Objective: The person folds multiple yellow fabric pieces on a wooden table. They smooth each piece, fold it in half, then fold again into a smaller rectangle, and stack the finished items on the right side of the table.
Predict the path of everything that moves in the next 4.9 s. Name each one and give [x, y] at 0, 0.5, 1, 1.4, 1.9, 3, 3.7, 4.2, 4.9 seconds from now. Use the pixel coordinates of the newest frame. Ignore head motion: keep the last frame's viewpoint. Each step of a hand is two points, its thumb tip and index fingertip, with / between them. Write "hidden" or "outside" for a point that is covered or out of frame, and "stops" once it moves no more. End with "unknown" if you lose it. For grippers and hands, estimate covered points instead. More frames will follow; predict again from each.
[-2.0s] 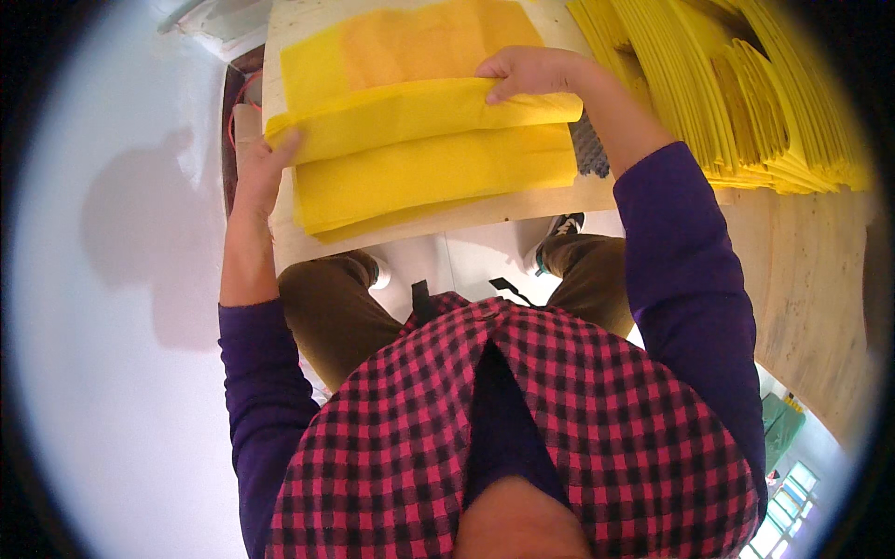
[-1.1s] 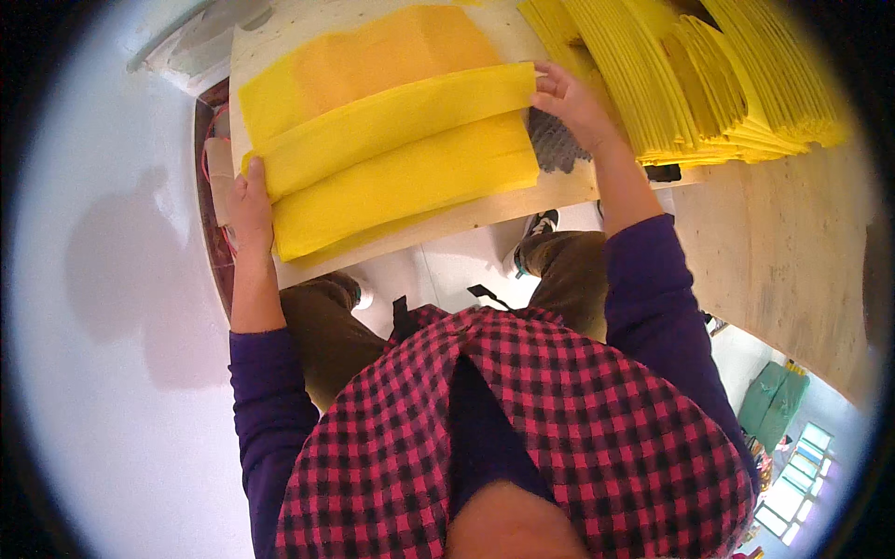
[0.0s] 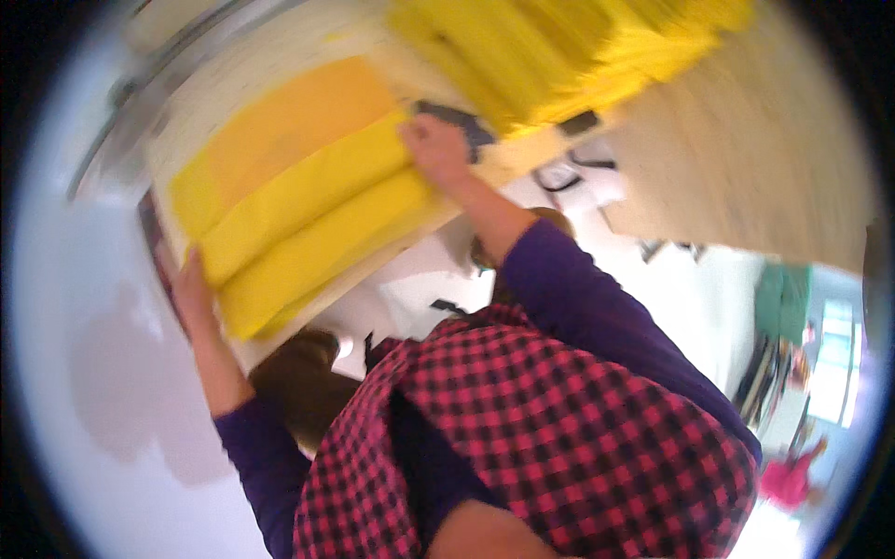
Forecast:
bunch of yellow sheets with orange patch: [301, 168] [274, 157] [295, 167] [289, 165] [285, 160] [283, 161] [286, 155] [281, 156] [276, 140]
left hand: [196, 253]/[187, 246] [186, 246]/[194, 244] [195, 241]/[204, 245] [197, 241]/[205, 253] [199, 241]/[202, 250] [249, 225]/[220, 202] [286, 227]/[287, 188] [285, 222]/[283, 186] [257, 180]/[237, 185]
right hand: [399, 129]/[410, 132] [331, 152]/[345, 107] [299, 217]/[299, 157] [335, 177]/[345, 120] [286, 216]/[283, 158] [335, 174]/[333, 124] [350, 197]/[330, 157] [347, 187]/[328, 163] [325, 151]/[313, 139]

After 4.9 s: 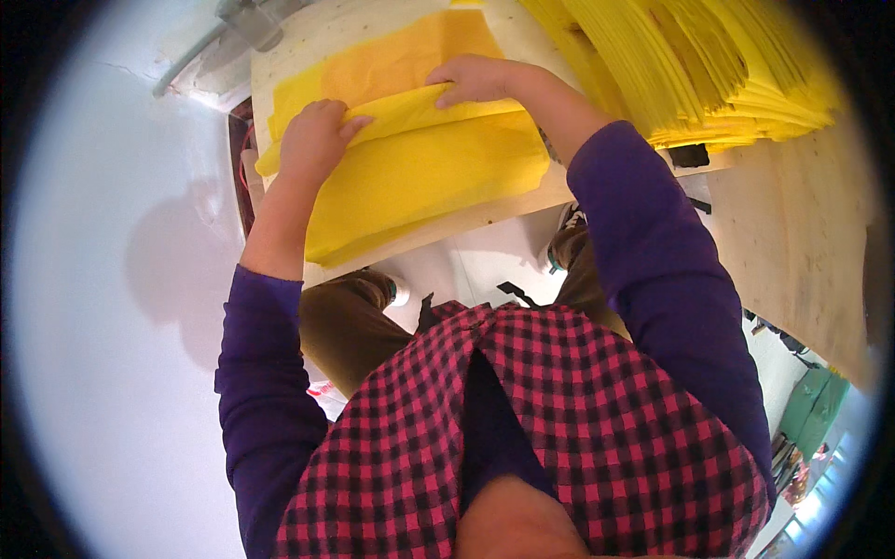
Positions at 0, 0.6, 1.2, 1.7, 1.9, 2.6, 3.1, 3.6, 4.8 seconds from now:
bunch of yellow sheets with orange patch: [392, 84] [392, 81] [390, 68] stops
left hand: [363, 116]/[341, 116] [366, 97]/[349, 98] [368, 99]/[353, 88] [352, 77]/[338, 84] [352, 72]/[340, 78] [358, 83]/[345, 65] [336, 83]/[311, 77] [331, 81]/[313, 67] [301, 115]/[290, 96]
right hand: [439, 107]/[428, 93] [439, 117]/[421, 90] [425, 97]/[422, 68] [420, 77]/[426, 51] [425, 68]/[440, 51] [425, 77]/[430, 46] [420, 73]/[433, 42] [420, 71]/[437, 44] [427, 83]/[434, 49]

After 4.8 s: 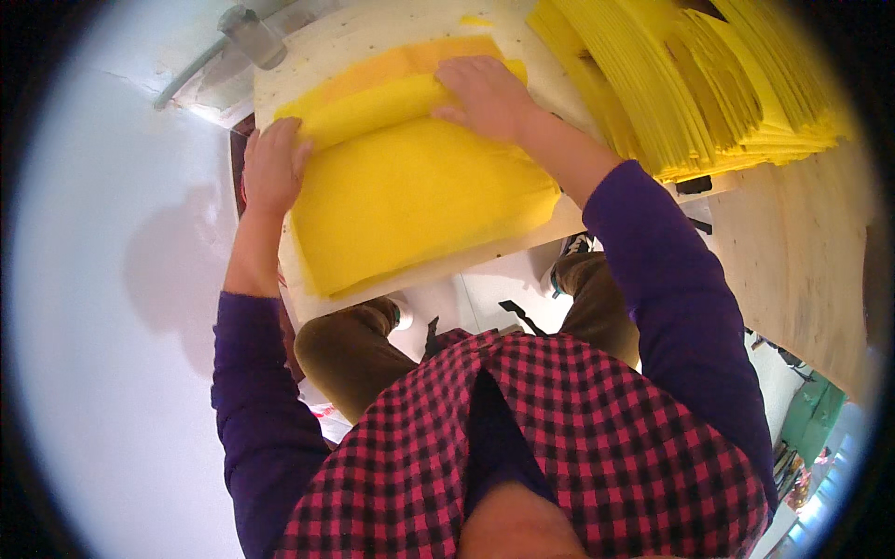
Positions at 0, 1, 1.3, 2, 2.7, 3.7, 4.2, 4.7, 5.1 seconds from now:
bunch of yellow sheets with orange patch: [392, 91] [396, 112] [401, 135] [392, 132] [398, 141] [401, 138] [404, 137] [402, 145] [398, 144]
left hand: [307, 140]/[296, 120] [273, 161]/[257, 146] [270, 204]/[252, 190] [289, 198]/[275, 185] [302, 214]/[264, 171] [281, 161]/[284, 170] [309, 164]/[285, 178] [298, 207]/[286, 187] [293, 221]/[285, 204]
right hand: [436, 111]/[443, 75] [473, 130]/[472, 94] [474, 184]/[466, 144] [457, 161]/[461, 114] [471, 172]/[459, 149] [450, 153]/[472, 151] [451, 161]/[470, 158] [491, 184]/[491, 151] [518, 166]/[512, 142]

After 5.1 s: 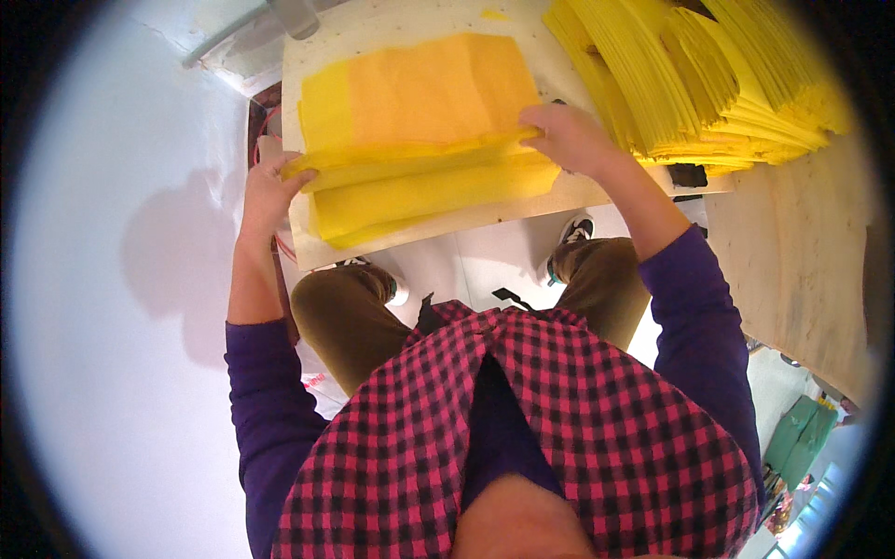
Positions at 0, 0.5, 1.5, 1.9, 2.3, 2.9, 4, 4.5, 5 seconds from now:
bunch of yellow sheets with orange patch: [417, 109] [375, 26] [428, 110] [409, 65] [348, 30] [431, 119] [426, 122] stops
left hand: [309, 172]/[303, 156] [213, 73]/[202, 69] [284, 166]/[290, 149] [252, 115]/[250, 99] [215, 82]/[209, 74] [316, 206]/[332, 186] [305, 209]/[313, 189] [307, 213]/[317, 194] [311, 215]/[321, 194]
right hand: [525, 139]/[521, 118] outside [565, 127]/[551, 102] [557, 49]/[553, 35] outside [552, 152]/[542, 137] [568, 166]/[563, 152] [559, 169]/[543, 175] [542, 149]/[535, 164]

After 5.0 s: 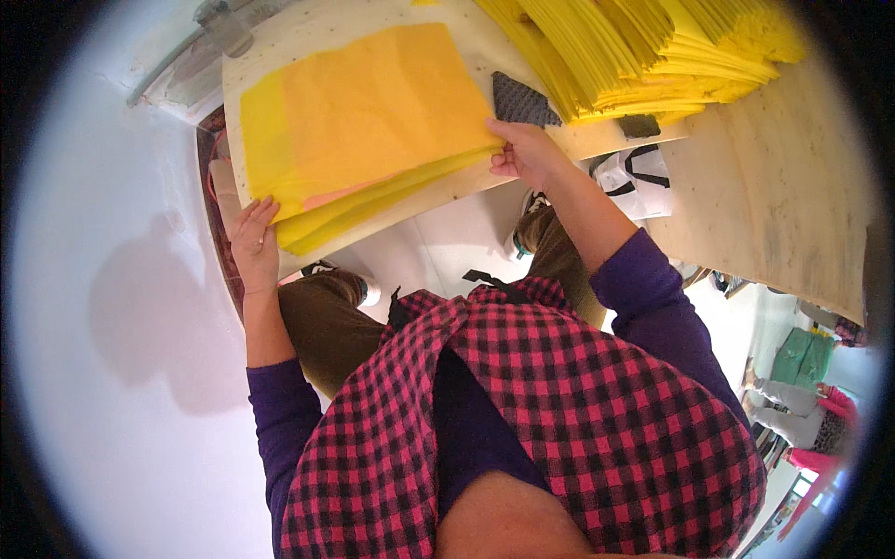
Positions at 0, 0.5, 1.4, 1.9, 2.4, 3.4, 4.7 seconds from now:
left hand: [268, 227]/[274, 204] [277, 225]/[286, 202] [274, 227]/[281, 204] [237, 193]/[226, 166] [255, 178]/[251, 166] [359, 120]/[346, 89] [271, 137]/[270, 132]
right hand: [487, 120]/[482, 137] [480, 103]/[482, 110] [479, 116]/[483, 121] [484, 85]/[488, 79] [461, 84]/[472, 71] [393, 99]/[402, 62] [430, 67]/[433, 61]

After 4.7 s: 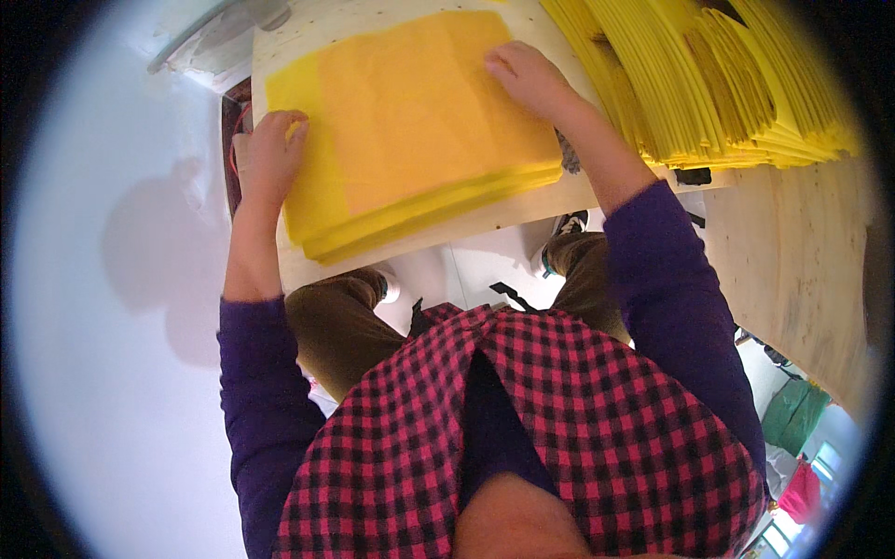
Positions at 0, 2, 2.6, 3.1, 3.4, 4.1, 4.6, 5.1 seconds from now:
left hand: [303, 131]/[301, 124] [316, 182]/[315, 174] [312, 173]/[311, 163] [307, 175]/[307, 168] [307, 183]/[311, 176] [303, 157]/[305, 150] [307, 161]/[309, 151] [307, 170]/[306, 151]
right hand: [488, 74]/[491, 66] [508, 111]/[509, 107] [507, 116]/[508, 110] [502, 117]/[505, 109] [507, 116]/[508, 108] [506, 109]/[509, 103] stops

